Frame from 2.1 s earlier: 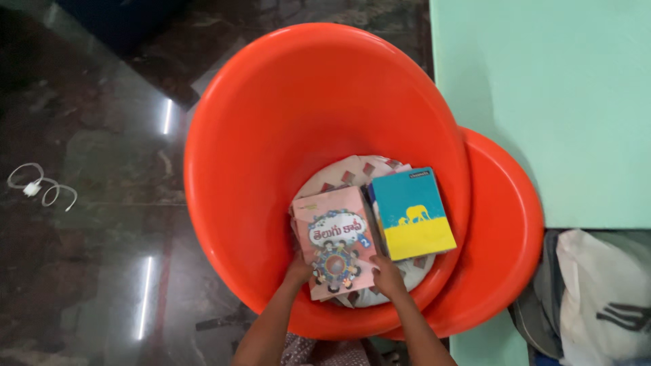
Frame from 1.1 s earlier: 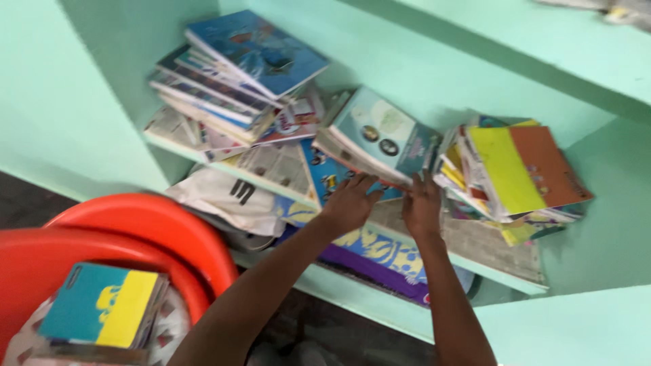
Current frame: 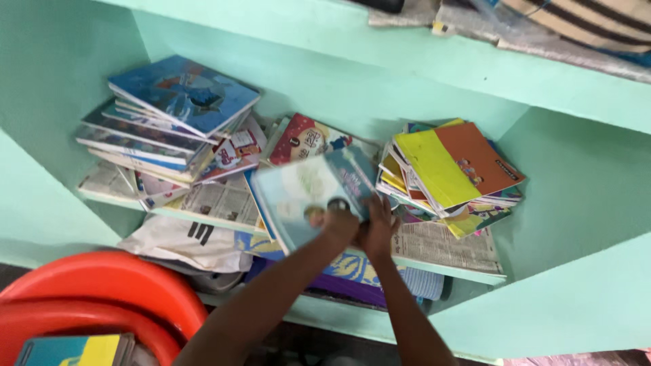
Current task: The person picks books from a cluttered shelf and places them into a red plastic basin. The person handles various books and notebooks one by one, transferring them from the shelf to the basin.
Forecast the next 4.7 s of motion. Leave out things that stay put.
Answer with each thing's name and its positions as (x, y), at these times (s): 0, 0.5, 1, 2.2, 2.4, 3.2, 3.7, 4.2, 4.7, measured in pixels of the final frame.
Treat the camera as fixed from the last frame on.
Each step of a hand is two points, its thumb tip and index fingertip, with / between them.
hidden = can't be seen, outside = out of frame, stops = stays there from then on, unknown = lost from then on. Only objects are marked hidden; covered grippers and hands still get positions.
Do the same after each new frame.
light blue English study book: (313, 195) (326, 241) (337, 272) (347, 292) (348, 291) (317, 279) (198, 309) outside outside
left hand: (343, 231)/(341, 224) (356, 274)/(351, 263) (313, 247)/(318, 223) (312, 288)/(314, 260) (311, 289)/(313, 262) (281, 283)/(283, 258) (153, 337)/(151, 316) outside outside
right hand: (366, 222)/(364, 201) (365, 280)/(345, 266) (337, 307)/(351, 290) (368, 326)/(380, 302) (368, 325)/(380, 301) (340, 307)/(348, 282) (224, 319)/(229, 294) outside outside

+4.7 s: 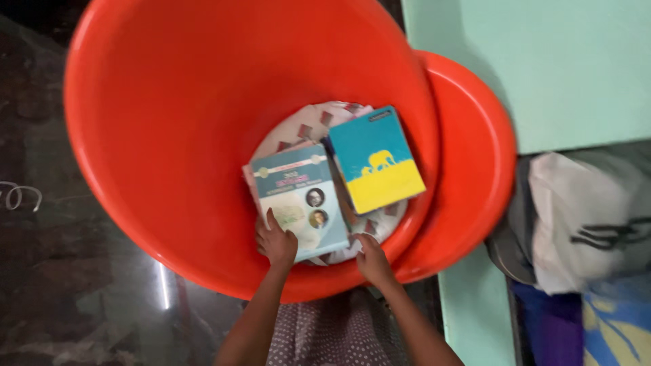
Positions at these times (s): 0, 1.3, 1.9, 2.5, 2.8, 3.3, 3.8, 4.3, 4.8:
light blue English study book: (300, 203) (275, 187) (275, 187) (275, 187) (275, 187) (275, 187) hidden hidden hidden
pink Hindi copybook: hidden outside outside outside (544, 311) (317, 194) (289, 209) stops
left hand: (286, 233)/(269, 210) outside outside (620, 314)/(632, 276) (451, 237)/(453, 228) (291, 201)/(286, 189) (274, 232)/(251, 215) (403, 240)/(413, 228) outside
right hand: (358, 253)/(356, 234) outside outside outside (569, 324)/(575, 299) (367, 211)/(367, 188) (340, 241)/(336, 225) (517, 284)/(511, 273) outside

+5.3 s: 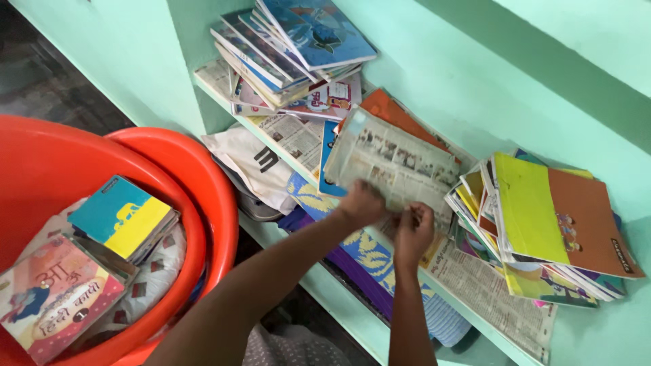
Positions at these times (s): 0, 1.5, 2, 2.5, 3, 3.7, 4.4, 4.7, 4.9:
newspaper-covered book with pale blue strip: (392, 168) (103, 210) (83, 274) (75, 278) (46, 274) stops
newspaper-covered book with single photo: hidden hidden hidden hidden (347, 163) (335, 173) (67, 152) outside (12, 219)
left hand: (375, 210)/(370, 207) (102, 229)/(108, 224) (90, 304)/(78, 298) (93, 300)/(81, 287) (312, 204)/(324, 187) (306, 165)/(310, 157) (100, 196)/(110, 188) (89, 247)/(94, 218) (71, 253)/(51, 249)
right hand: (406, 207)/(408, 205) (171, 218)/(165, 193) (155, 268)/(147, 254) (173, 261)/(161, 253) (345, 195)/(358, 178) (349, 215)/(336, 189) (161, 179)/(164, 170) (98, 210)/(98, 200) (101, 219)/(100, 210)

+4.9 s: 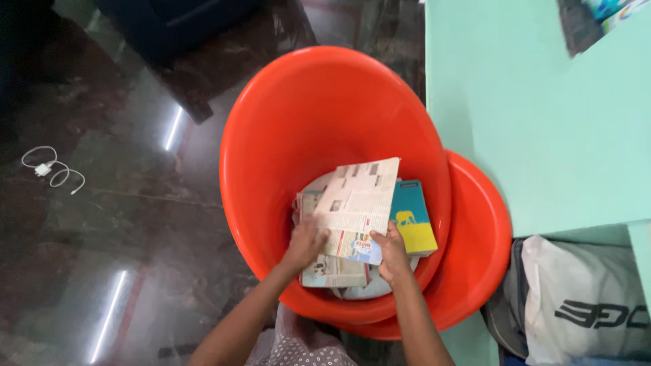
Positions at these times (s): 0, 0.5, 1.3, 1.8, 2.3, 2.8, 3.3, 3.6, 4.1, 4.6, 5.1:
newspaper-covered book with single photo: (356, 210) (314, 198) (325, 241) (302, 240) (302, 240) (302, 240) (302, 240) (302, 240) (302, 240) (302, 240) hidden
orange-covered book: outside outside outside outside outside outside outside outside outside (375, 244) (323, 248)
left hand: (328, 230)/(320, 211) (325, 244)/(324, 231) (286, 286)/(298, 266) (394, 331)/(401, 316) outside outside outside outside (539, 364)/(535, 352) (337, 245)/(339, 237) (295, 265)/(290, 248)
right hand: (371, 232)/(371, 219) (349, 240)/(342, 232) (342, 269)/(354, 244) (452, 355)/(480, 348) outside outside outside outside outside (404, 279)/(412, 254) (350, 289)/(346, 270)

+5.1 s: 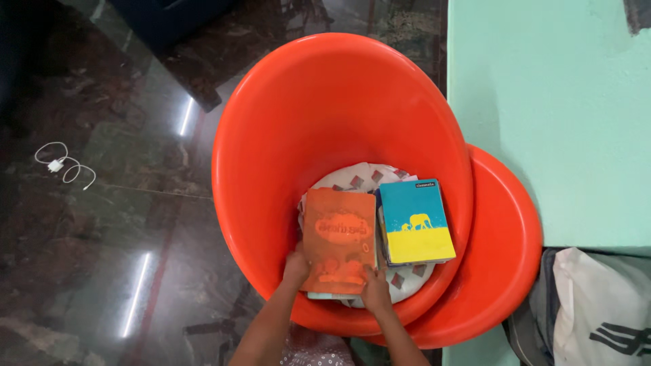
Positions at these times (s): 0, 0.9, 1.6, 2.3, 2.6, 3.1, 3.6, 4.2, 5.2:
blue scooter notebook: outside outside outside outside (479, 349) (364, 185) (345, 160) (334, 152) (334, 152)
left hand: (313, 256)/(308, 240) outside outside (514, 328)/outside (424, 274)/(427, 259) (329, 187)/(330, 181) (324, 177)/(323, 171) (342, 211)/(342, 208) outside
right hand: (367, 282)/(364, 263) outside outside outside outside/(468, 348) (405, 194)/(412, 199) (383, 159)/(389, 150) (354, 237)/(353, 224) outside

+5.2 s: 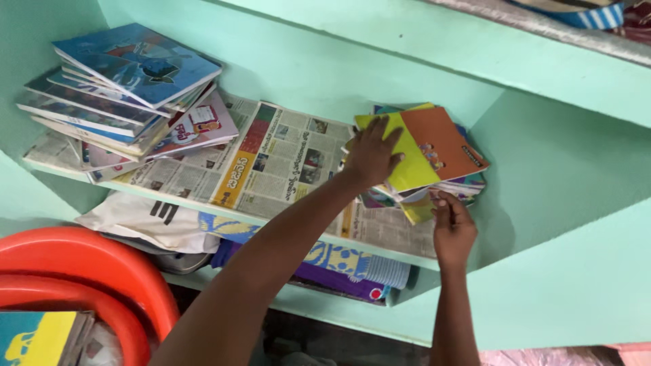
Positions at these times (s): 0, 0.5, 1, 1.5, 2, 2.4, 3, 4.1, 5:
orange and yellow Classmate notebook: (424, 147) (421, 157) (314, 174) (88, 320) outside (59, 348) (59, 342) stops
yellow and black flamingo notebook: hidden hidden (408, 147) hidden hidden hidden hidden (405, 151) (119, 244)
left hand: (398, 157)/(395, 127) (380, 169)/(358, 134) (271, 206)/(275, 195) outside/(89, 355) outside outside (129, 350)/(129, 337) (367, 151)/(356, 142) (119, 286)/(122, 260)
right hand: (442, 200)/(441, 192) (437, 195)/(438, 186) (342, 208)/(360, 184) (144, 318)/(143, 309) outside (115, 325)/(116, 314) (172, 303)/(170, 300) (417, 203)/(412, 195) (189, 254)/(186, 232)

